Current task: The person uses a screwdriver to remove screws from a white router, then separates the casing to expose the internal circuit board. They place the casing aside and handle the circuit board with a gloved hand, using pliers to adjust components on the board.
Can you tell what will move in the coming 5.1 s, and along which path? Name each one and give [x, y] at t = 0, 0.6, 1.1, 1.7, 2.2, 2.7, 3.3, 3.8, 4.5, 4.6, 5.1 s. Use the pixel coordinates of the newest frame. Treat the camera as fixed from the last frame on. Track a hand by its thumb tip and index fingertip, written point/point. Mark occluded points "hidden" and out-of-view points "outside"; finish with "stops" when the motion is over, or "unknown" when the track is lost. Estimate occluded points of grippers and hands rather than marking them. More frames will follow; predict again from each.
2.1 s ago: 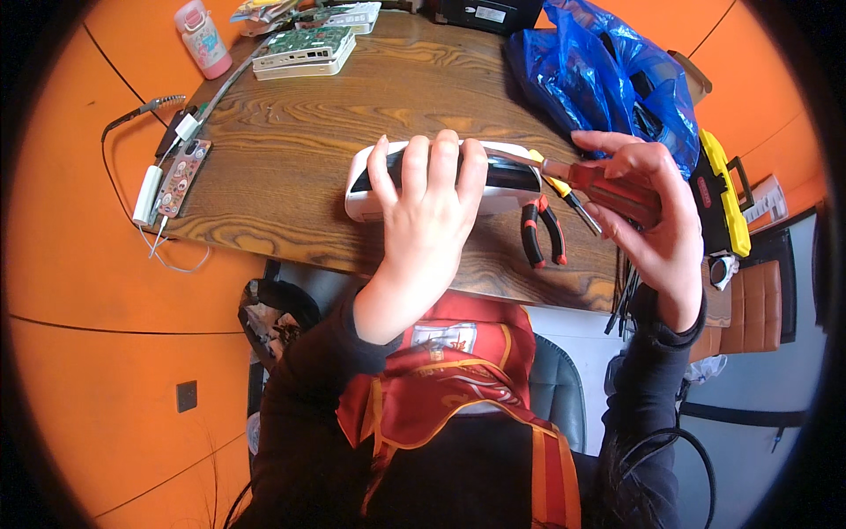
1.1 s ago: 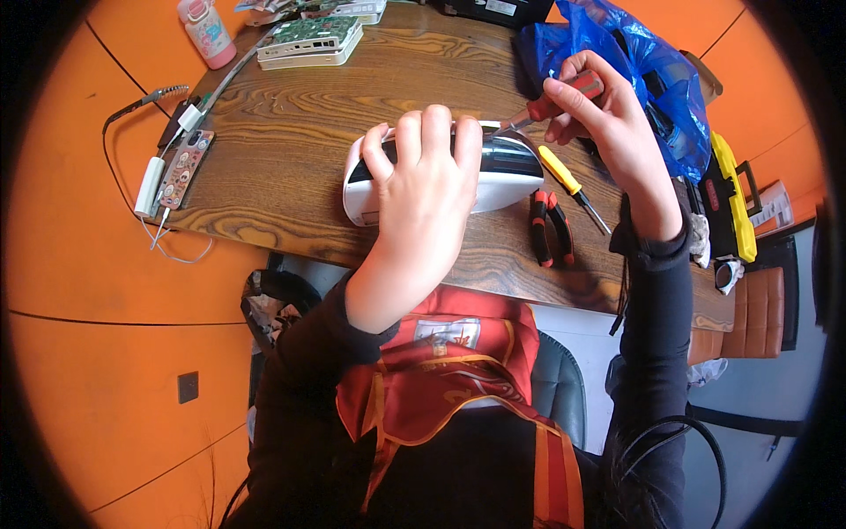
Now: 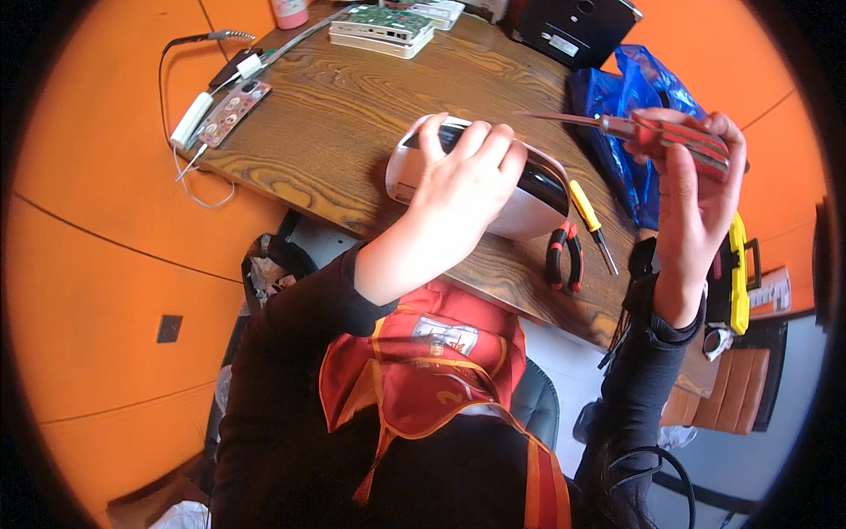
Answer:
red-handled screwdriver: [632, 130] [521, 96] [491, 98] [501, 121] [505, 106] [527, 127] [634, 166] [550, 174] [529, 174] stops
white vented router base shell: [486, 151] [487, 153] [485, 150] [486, 149] [496, 148] [493, 147] [491, 147] [458, 186] [425, 238] [424, 237] [432, 228]
white router cover with black edge: [476, 192] [477, 194] [473, 195] [475, 197] [484, 197] [482, 197] [478, 185] [442, 229] [413, 302] [415, 308] [425, 289]
left hand: [490, 199]/[514, 146] [504, 189]/[518, 159] [493, 207]/[522, 148] [501, 206]/[522, 168] [509, 204]/[526, 174] [508, 203]/[529, 168] [487, 206]/[516, 145] [444, 246]/[466, 204] [421, 282]/[404, 287] [419, 279]/[402, 286] [429, 280]/[432, 275]
right hand: [671, 141]/[693, 119] [523, 90]/[554, 49] [482, 81]/[509, 56] [493, 120]/[522, 84] [505, 83]/[527, 69] [537, 119]/[567, 91] [660, 150]/[687, 142] [552, 195]/[550, 185] [446, 334]/[458, 265] [444, 333]/[457, 267] [465, 295]/[486, 250]

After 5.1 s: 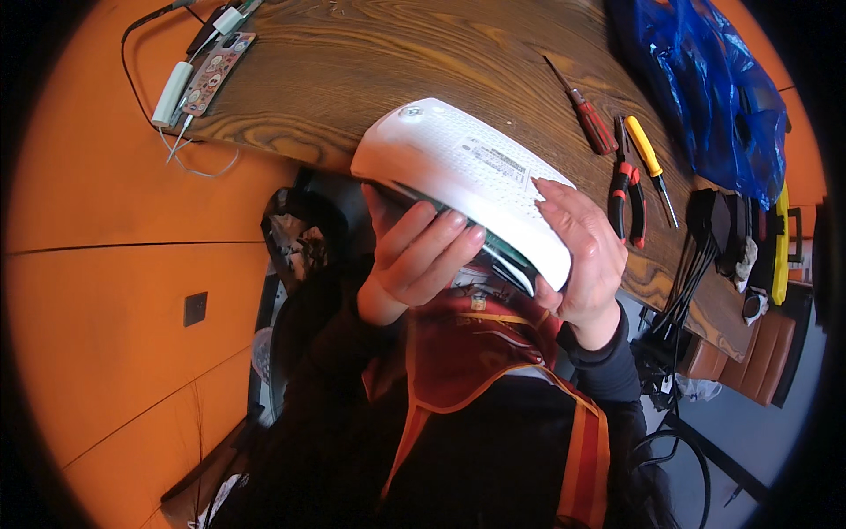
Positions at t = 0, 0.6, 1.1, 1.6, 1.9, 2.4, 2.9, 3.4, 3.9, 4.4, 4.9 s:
white vented router base shell: [473, 175] [495, 149] [491, 148] [491, 156] [492, 154] [501, 157] [526, 70] [505, 51] [514, 50] [516, 55] [521, 61]
white router cover with black edge: [469, 251] [470, 198] [467, 205] [460, 205] [459, 199] [469, 201] [512, 78] [495, 59] [504, 57] [505, 60] [511, 66]
left hand: [472, 236]/[477, 232] [518, 180]/[371, 95] [498, 192]/[362, 109] [493, 199]/[361, 117] [484, 194]/[367, 109] [481, 188]/[381, 102] [462, 144]/[397, 91] [454, 137]/[414, 85] [452, 142]/[422, 91] [454, 137]/[425, 85] [463, 137]/[424, 82]
right hand: [520, 260]/[544, 204] [557, 231]/[575, 181] [560, 234]/[575, 181] [542, 254]/[567, 191] [540, 262]/[568, 193] [543, 235]/[572, 179] [613, 76]/[582, 76] [582, 55]/[555, 51] [586, 61]/[568, 47] [592, 57]/[568, 50] [607, 57]/[575, 57]

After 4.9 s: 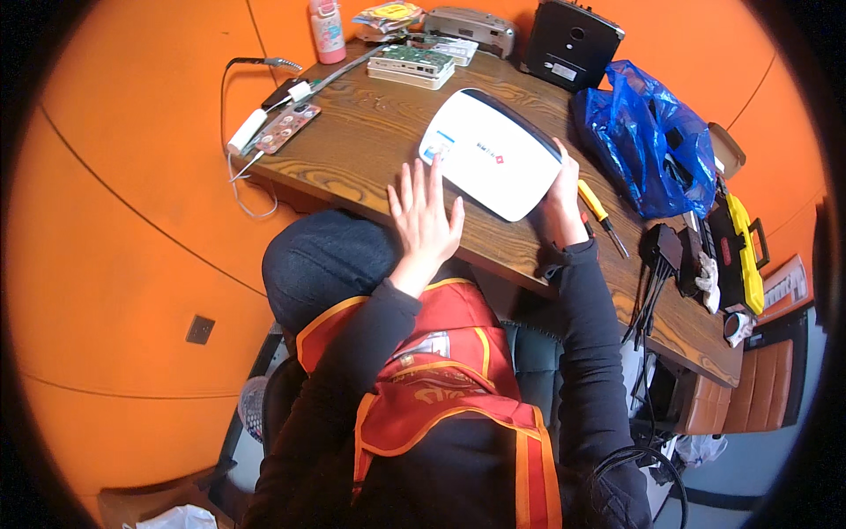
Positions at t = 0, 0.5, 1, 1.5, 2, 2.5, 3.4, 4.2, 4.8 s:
white vented router base shell: [496, 149] [496, 162] [520, 152] [536, 158] [521, 190] [495, 203] [493, 211] [532, 185] [514, 183]
white router cover with black edge: [490, 155] [476, 207] [486, 224] [447, 210] [391, 177] [398, 155] stops
green circuit board: hidden hidden [520, 151] [538, 160] [522, 192] [494, 203] [492, 210] [539, 181] [522, 185]
yellow-handled screwdriver: [601, 216] [601, 216] hidden hidden hidden [584, 194] [595, 199] stops
left hand: [454, 202]/[430, 158] [488, 193]/[425, 159] [483, 233]/[437, 187] [422, 218]/[412, 179] [358, 161]/[347, 146] [366, 149]/[335, 123] [480, 258]/[481, 252] [499, 234]/[454, 168] [503, 213]/[466, 163]
right hand: [555, 139]/[533, 143] [529, 194]/[535, 177] [570, 170]/[571, 160] [598, 165]/[586, 169] [580, 185]/[572, 187] [584, 190]/[580, 184] [538, 187]/[539, 180] [594, 169]/[595, 170] [584, 172]/[589, 171]

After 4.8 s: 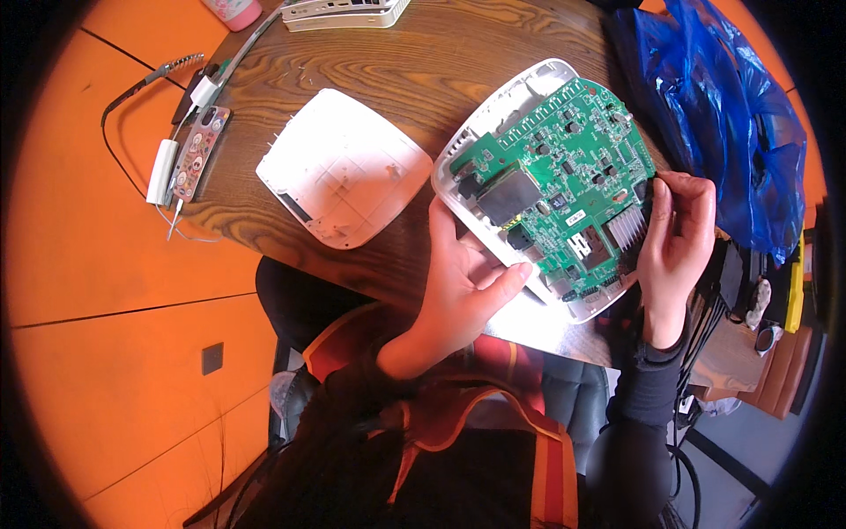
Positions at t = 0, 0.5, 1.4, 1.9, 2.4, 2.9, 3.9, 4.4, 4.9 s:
white vented router base shell: [539, 192] [543, 195] [545, 203] [542, 206] [542, 214] [553, 254] [557, 275] [558, 254] [563, 259]
green circuit board: [553, 188] [555, 197] [563, 211] [560, 212] [553, 217] [553, 257] [550, 283] [556, 260] [557, 267]
left hand: [523, 266]/[457, 171] [533, 279]/[467, 174] [522, 277]/[477, 177] [521, 270]/[491, 180] [509, 256]/[498, 204] [503, 254]/[506, 224] [524, 255]/[522, 226] [448, 221]/[482, 190] [465, 228]/[492, 209]
right hand: [654, 182]/[662, 185] [656, 179]/[661, 180] [629, 219]/[640, 203] [641, 213]/[644, 208] [629, 197]/[628, 204] [602, 249]/[624, 200] [579, 255]/[590, 229] [600, 222]/[623, 204] [611, 223]/[634, 210]

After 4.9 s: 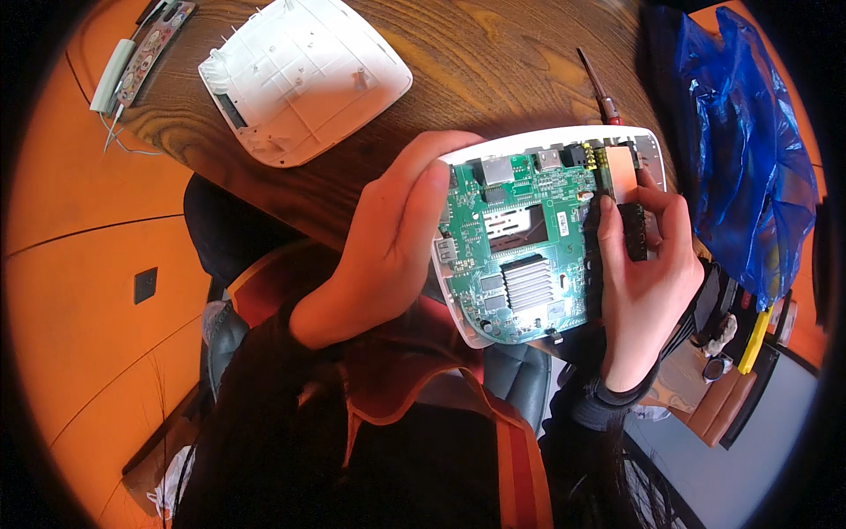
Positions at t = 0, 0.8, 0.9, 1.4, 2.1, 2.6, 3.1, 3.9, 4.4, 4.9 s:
red-handled screwdriver: [609, 110] [609, 110] [609, 110] [609, 110] [609, 110] [609, 110] [609, 110] [609, 110] [609, 110] [633, 124]
white vented router base shell: [549, 231] [518, 204] [520, 208] [530, 241] [542, 253] [544, 238] [523, 245] [597, 133] [381, 98] [436, 139]
white router cover with black edge: [305, 79] [305, 79] [305, 79] [305, 79] [305, 79] [305, 79] [305, 79] outside outside outside
green circuit board: [539, 238] [513, 205] [514, 210] [528, 252] [539, 261] [532, 244] [510, 246] [586, 132] [380, 97] [426, 140]
yellow-handled screwdriver: [648, 230] [648, 230] [648, 230] [648, 230] [648, 230] hidden hidden hidden [659, 199] [657, 214]
left hand: [442, 164]/[479, 150] [411, 123]/[447, 115] [420, 127]/[450, 122] [438, 149]/[473, 151] [472, 163]/[487, 162] [442, 144]/[468, 146] [363, 131]/[411, 129] outside/[434, 0] [278, 114]/[315, 74] [327, 143]/[330, 87]
right hand: [611, 206]/[640, 201] [499, 263]/[505, 213] [498, 262]/[505, 215] [494, 280]/[531, 249] [488, 280]/[517, 269] [488, 269]/[515, 248] [673, 217]/[667, 159] [716, 202]/[707, 155] [657, 180]/[658, 167] [635, 173]/[637, 135]

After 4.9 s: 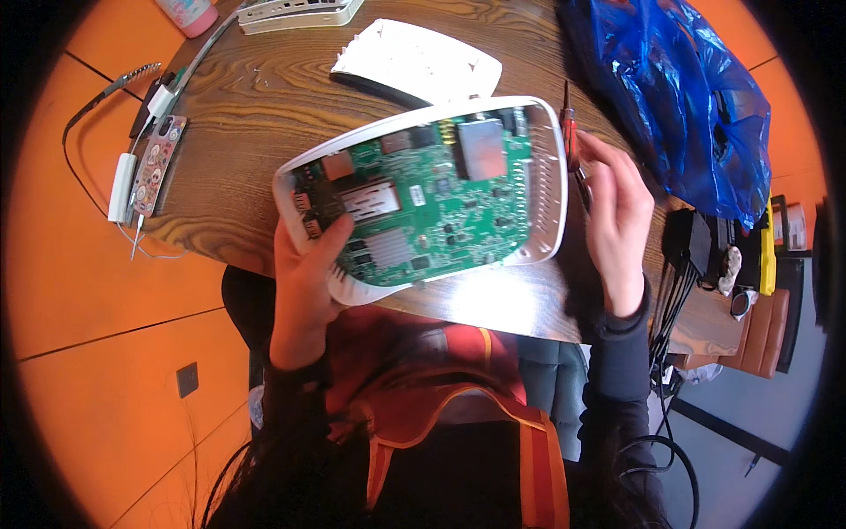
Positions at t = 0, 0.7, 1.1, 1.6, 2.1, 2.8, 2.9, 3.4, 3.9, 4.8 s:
white vented router base shell: [423, 198] [458, 251] [407, 167] [209, 193] [138, 251] [276, 188] [345, 210] [427, 238] [450, 255] [449, 258]
green circuit board: [415, 201] [418, 191] [419, 186] [210, 182] [138, 248] [271, 189] [341, 214] [420, 242] [446, 260] [461, 259]
yellow-handled screwdriver: [617, 191] [622, 208] stops
left hand: [342, 222]/[331, 178] [394, 293]/[362, 217] [315, 233]/[276, 200] [215, 262]/[169, 251] [155, 323]/[145, 299] [233, 281]/[200, 256] [273, 274]/[245, 239] [335, 267]/[335, 222] [318, 276]/[342, 223] [328, 264]/[370, 253]
right hand: [586, 168]/[578, 136] [516, 220]/[540, 182] [549, 210]/[562, 142] [459, 255]/[474, 171] [377, 282]/[386, 196] [454, 365]/[449, 311] [498, 317]/[556, 210] [518, 289]/[569, 210] [517, 232]/[561, 225] [528, 225]/[563, 234]

